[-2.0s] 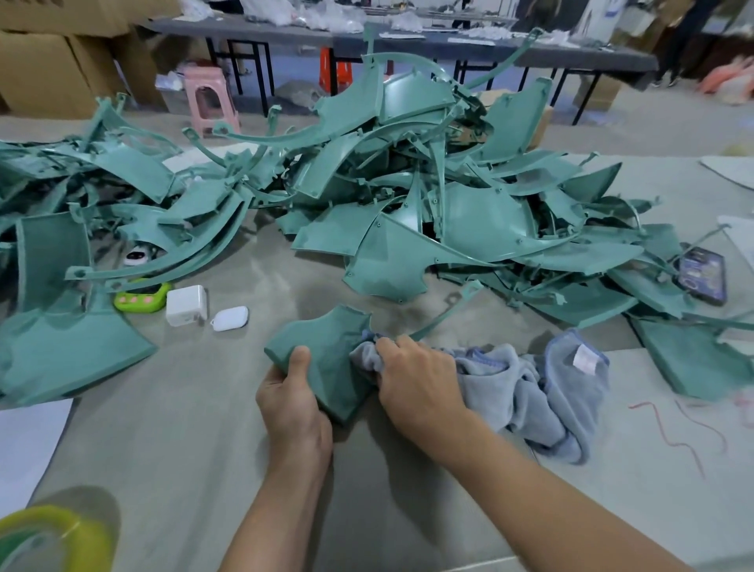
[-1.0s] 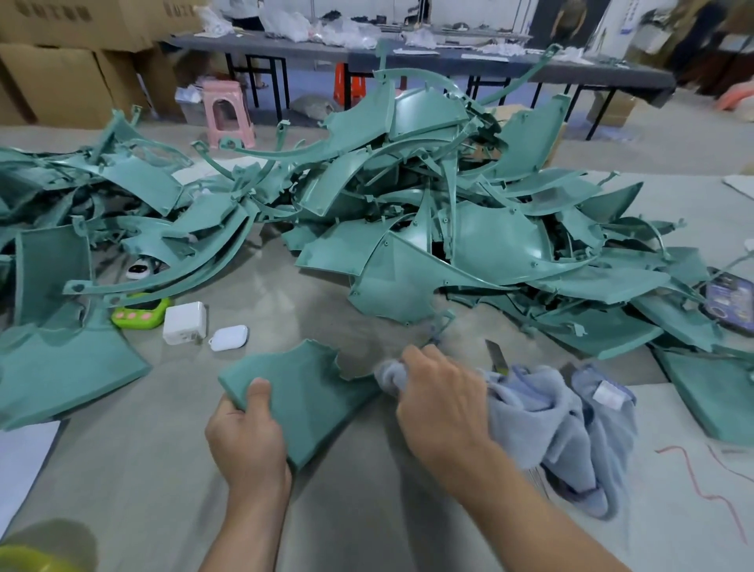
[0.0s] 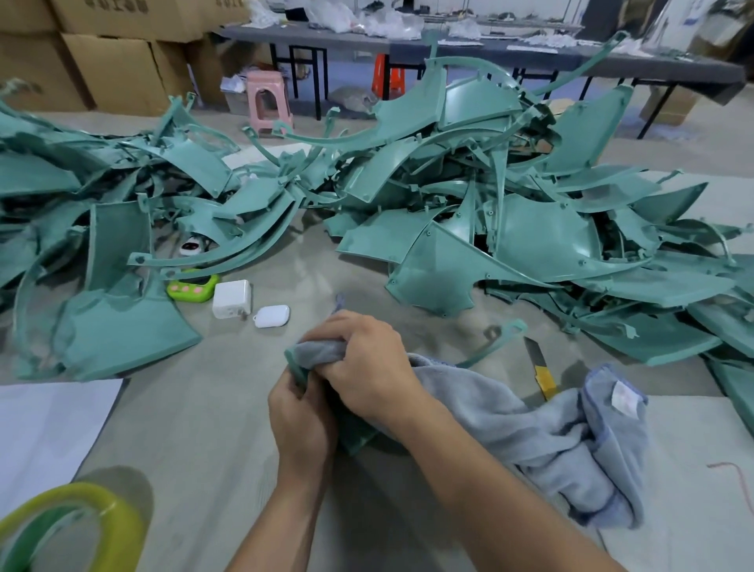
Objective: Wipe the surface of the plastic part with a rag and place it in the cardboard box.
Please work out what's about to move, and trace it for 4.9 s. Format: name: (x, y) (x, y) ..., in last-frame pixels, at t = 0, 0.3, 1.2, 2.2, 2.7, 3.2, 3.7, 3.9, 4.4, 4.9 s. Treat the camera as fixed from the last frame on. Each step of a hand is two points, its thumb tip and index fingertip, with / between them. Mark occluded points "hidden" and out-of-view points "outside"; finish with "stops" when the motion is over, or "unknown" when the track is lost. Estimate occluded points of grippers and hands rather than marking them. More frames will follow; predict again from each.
green plastic part with curved arm: (348, 419) (326, 399) (340, 381) (297, 355) (314, 354) (319, 366) (416, 346) (388, 350) (378, 358) (384, 344)
grey-blue rag: (518, 430) (519, 432) (603, 434) (513, 435) (507, 444) (529, 439) (542, 439) (549, 433) (543, 441) (546, 439)
left hand: (320, 366)/(329, 360) (328, 384)/(342, 364) (288, 361)/(301, 360) (294, 358)/(308, 372) (288, 356)/(312, 348) (270, 358)/(287, 357) (394, 357)/(411, 348) (376, 378)/(396, 377) (327, 344)/(393, 332) (311, 341)/(375, 327)
right hand: (326, 360)/(299, 346) (325, 360)/(312, 336) (494, 354)/(485, 372) (314, 349)/(322, 345) (317, 374)/(310, 376) (349, 436)/(338, 436) (442, 344)/(431, 330) (441, 317)/(430, 308) (415, 410)/(399, 393) (375, 397)/(361, 384)

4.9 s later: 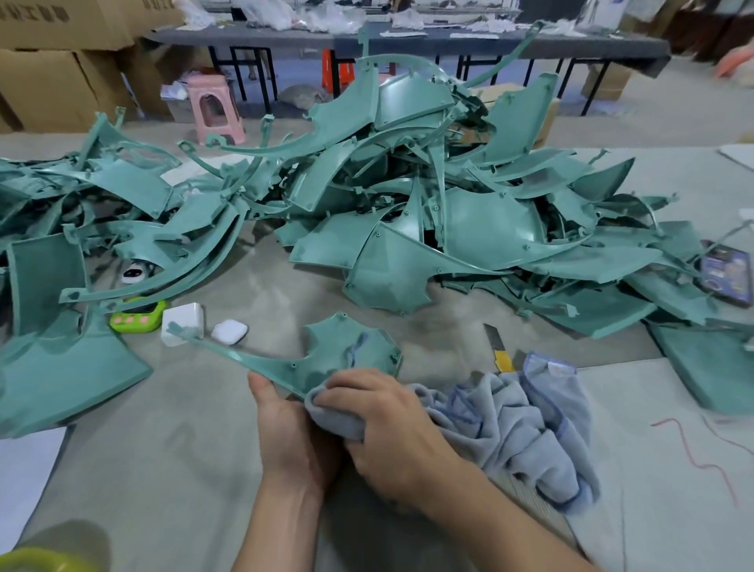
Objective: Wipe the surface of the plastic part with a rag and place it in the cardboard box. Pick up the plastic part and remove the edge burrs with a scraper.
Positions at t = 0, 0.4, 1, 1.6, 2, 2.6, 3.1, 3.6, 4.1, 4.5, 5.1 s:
green plastic part with curved arm: (336, 356) (319, 385) (381, 409) outside outside outside hidden hidden hidden hidden hidden
grey-blue rag: (501, 427) (518, 410) (458, 402) stops
green plastic part with curved arm: (394, 269) (394, 269) (394, 269) (394, 269) (394, 269) (394, 269) (394, 269) (394, 269) (394, 269) (392, 270) (325, 253)
left hand: (266, 361)/(331, 336) (229, 366)/(271, 358) (348, 357)/(361, 341) outside outside outside outside (458, 393)/(450, 402) (364, 337)/(355, 297) (360, 311)/(343, 282) (341, 292)/(360, 285)
right hand: (332, 411)/(319, 399) (426, 343)/(423, 311) (407, 369)/(391, 370) outside outside outside outside (499, 410)/(489, 406) (456, 298)/(442, 283) (420, 273)/(428, 245) (367, 255)/(367, 263)

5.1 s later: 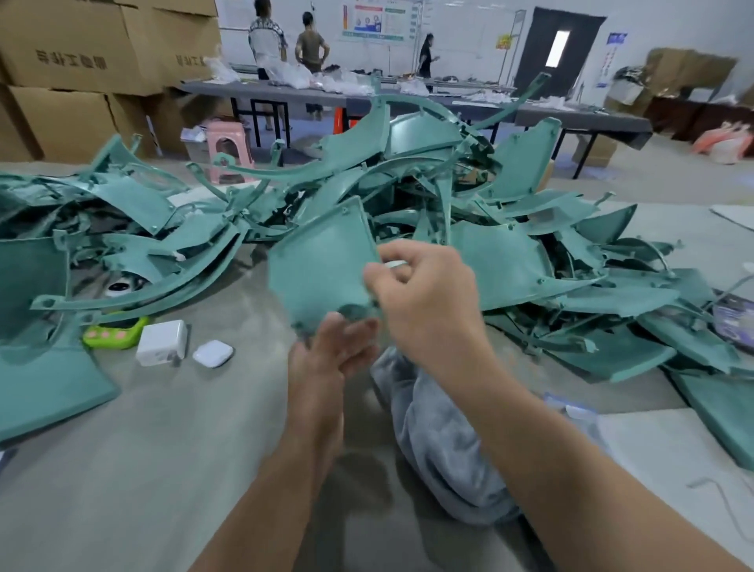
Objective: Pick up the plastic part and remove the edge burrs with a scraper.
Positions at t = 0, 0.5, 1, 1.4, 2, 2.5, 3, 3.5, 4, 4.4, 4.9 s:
grey-blue rag: (454, 448) (517, 437) (591, 403) (648, 404) (639, 412) stops
green plastic part with curved arm: (326, 265) (318, 304) (367, 314) (409, 362) (404, 369) (370, 338) (398, 349) (400, 348) (404, 353) (417, 358) (410, 334)
yellow-handled scraper blade: (508, 382) (508, 382) (508, 382) (508, 382) (494, 397) (478, 320) (425, 375) (425, 382) (469, 352) (457, 351) (461, 323)
left hand: (340, 309)/(361, 305) (319, 318)/(364, 336) (348, 334)/(383, 368) (412, 362)/(421, 419) (342, 367)/(377, 326) (360, 356)/(369, 333) (380, 374)/(392, 339) (373, 377)/(384, 343) (375, 380)/(389, 340) (375, 397)/(394, 354) (324, 328)/(339, 305)
right hand: (371, 267)/(370, 277) (395, 433)/(405, 358) (632, 318)/(592, 315) (514, 399)/(518, 412) (502, 407)/(530, 417) (474, 351)/(473, 360) (435, 392)/(449, 412) (434, 396)/(448, 418) (479, 363)/(490, 392) (452, 373)/(447, 386) (453, 339)/(446, 351)

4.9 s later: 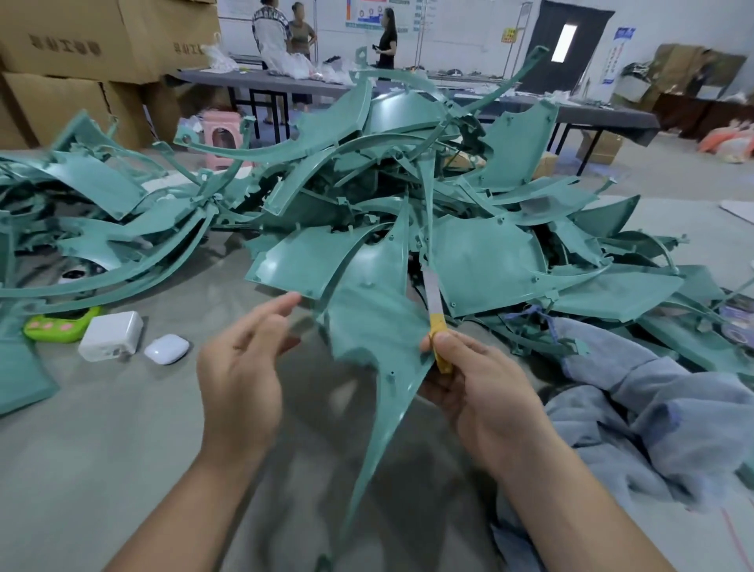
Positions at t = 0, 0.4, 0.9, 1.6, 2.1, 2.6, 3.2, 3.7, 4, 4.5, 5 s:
green plastic part with curved arm: (379, 330) (336, 231) (323, 325) (332, 346) (317, 340) (312, 339) (281, 352) (280, 358) (280, 359) (279, 352) (284, 339)
yellow-handled scraper blade: (437, 318) (318, 178) (391, 241) (412, 280) (346, 341) (422, 348) (395, 352) (447, 358) (451, 357) (446, 342) (472, 333)
left hand: (278, 321)/(296, 296) (239, 316)/(237, 297) (283, 362)/(294, 331) (316, 355)/(315, 331) (312, 348)/(306, 337) (303, 347)/(302, 335) (263, 358)/(267, 341) (265, 359)/(270, 344) (268, 362)/(271, 344) (259, 333)/(265, 343) (244, 345)/(257, 319)
right hand: (428, 336)/(417, 350) (361, 206)/(369, 225) (408, 274)/(392, 283) (433, 306)/(420, 334) (390, 355)/(396, 397) (449, 351)/(444, 389) (416, 359)/(415, 385) (456, 350)/(461, 385) (456, 354)/(457, 385) (453, 348)/(452, 386) (463, 338)/(453, 348)

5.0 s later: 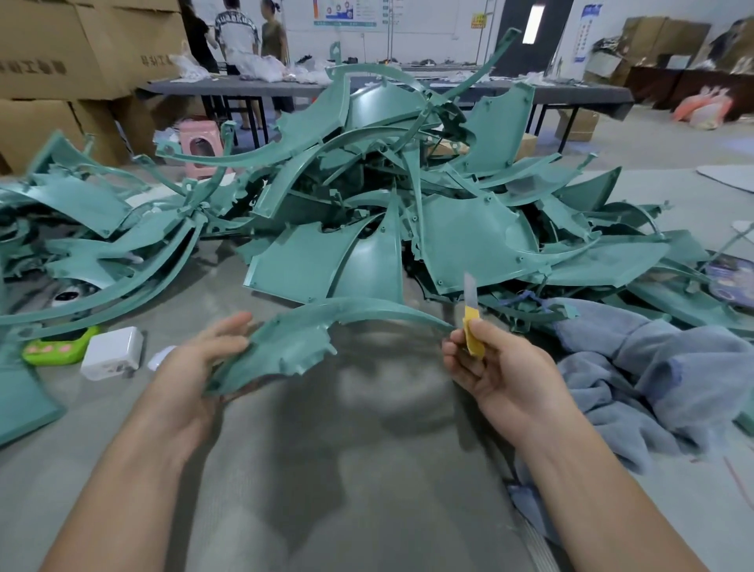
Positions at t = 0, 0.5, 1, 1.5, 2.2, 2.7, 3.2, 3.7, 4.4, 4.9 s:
green plastic part with curved arm: (286, 340) (283, 345) (278, 350) (282, 356) (284, 358) (292, 374) (289, 393) (293, 390) (288, 389) (295, 392)
yellow-handled scraper blade: (471, 311) (455, 322) (395, 333) (431, 339) (394, 348) (469, 283) (351, 388) (376, 352) (363, 373) (378, 361)
left hand: (247, 350)/(256, 323) (265, 332)/(260, 324) (265, 331)/(256, 325) (261, 336)/(250, 325) (266, 338)/(249, 337) (272, 349)/(263, 340) (279, 349)/(291, 357) (283, 351)/(294, 358) (284, 352)/(289, 360) (288, 355)/(291, 362)
right hand: (462, 321)/(453, 332) (451, 334)/(447, 353) (399, 348)/(419, 390) (445, 344)/(445, 365) (411, 350)/(416, 374) (483, 302)/(482, 337) (367, 391)/(383, 412) (387, 363)/(409, 397) (375, 376)/(387, 409) (390, 367)/(406, 397)

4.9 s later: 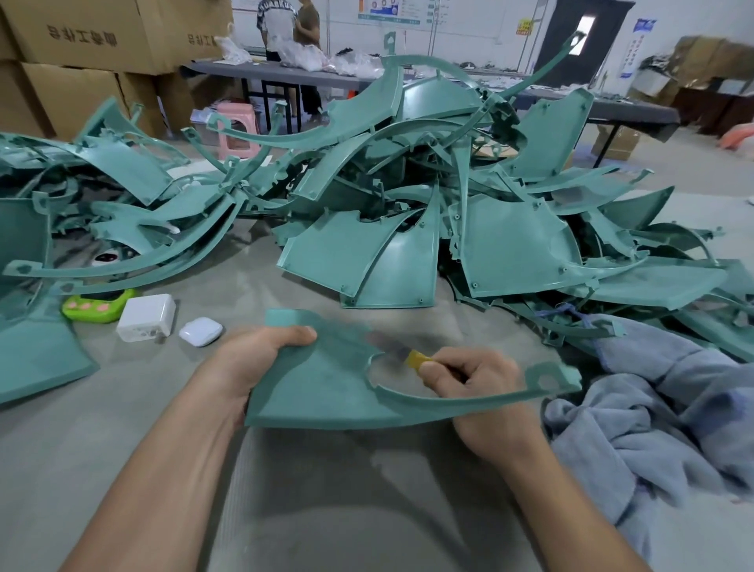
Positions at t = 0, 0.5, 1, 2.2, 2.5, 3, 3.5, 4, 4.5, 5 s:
green plastic part with curved arm: (320, 377) (312, 338) (323, 295) (366, 306) (385, 314) (356, 329) (345, 333) (349, 344) (354, 343) (362, 342)
yellow-handled scraper blade: (409, 356) (482, 308) (566, 307) (437, 309) (453, 306) (424, 328) (413, 340) (405, 343) (435, 312) (445, 319)
left hand: (318, 339)/(319, 347) (291, 300)/(291, 302) (308, 288)/(307, 275) (361, 313)/(346, 328) (384, 322)/(375, 280) (347, 346)/(368, 303) (308, 375)/(357, 310) (313, 371)/(352, 316) (320, 368)/(351, 311) (373, 364)/(371, 317)
right hand: (420, 364)/(435, 396) (481, 325)/(469, 353) (552, 327)/(533, 338) (442, 321)/(429, 355) (456, 320)/(442, 352) (442, 347)/(448, 375) (423, 354)/(438, 385) (420, 354)/(435, 383) (445, 327)/(453, 362) (452, 336)/(459, 366)

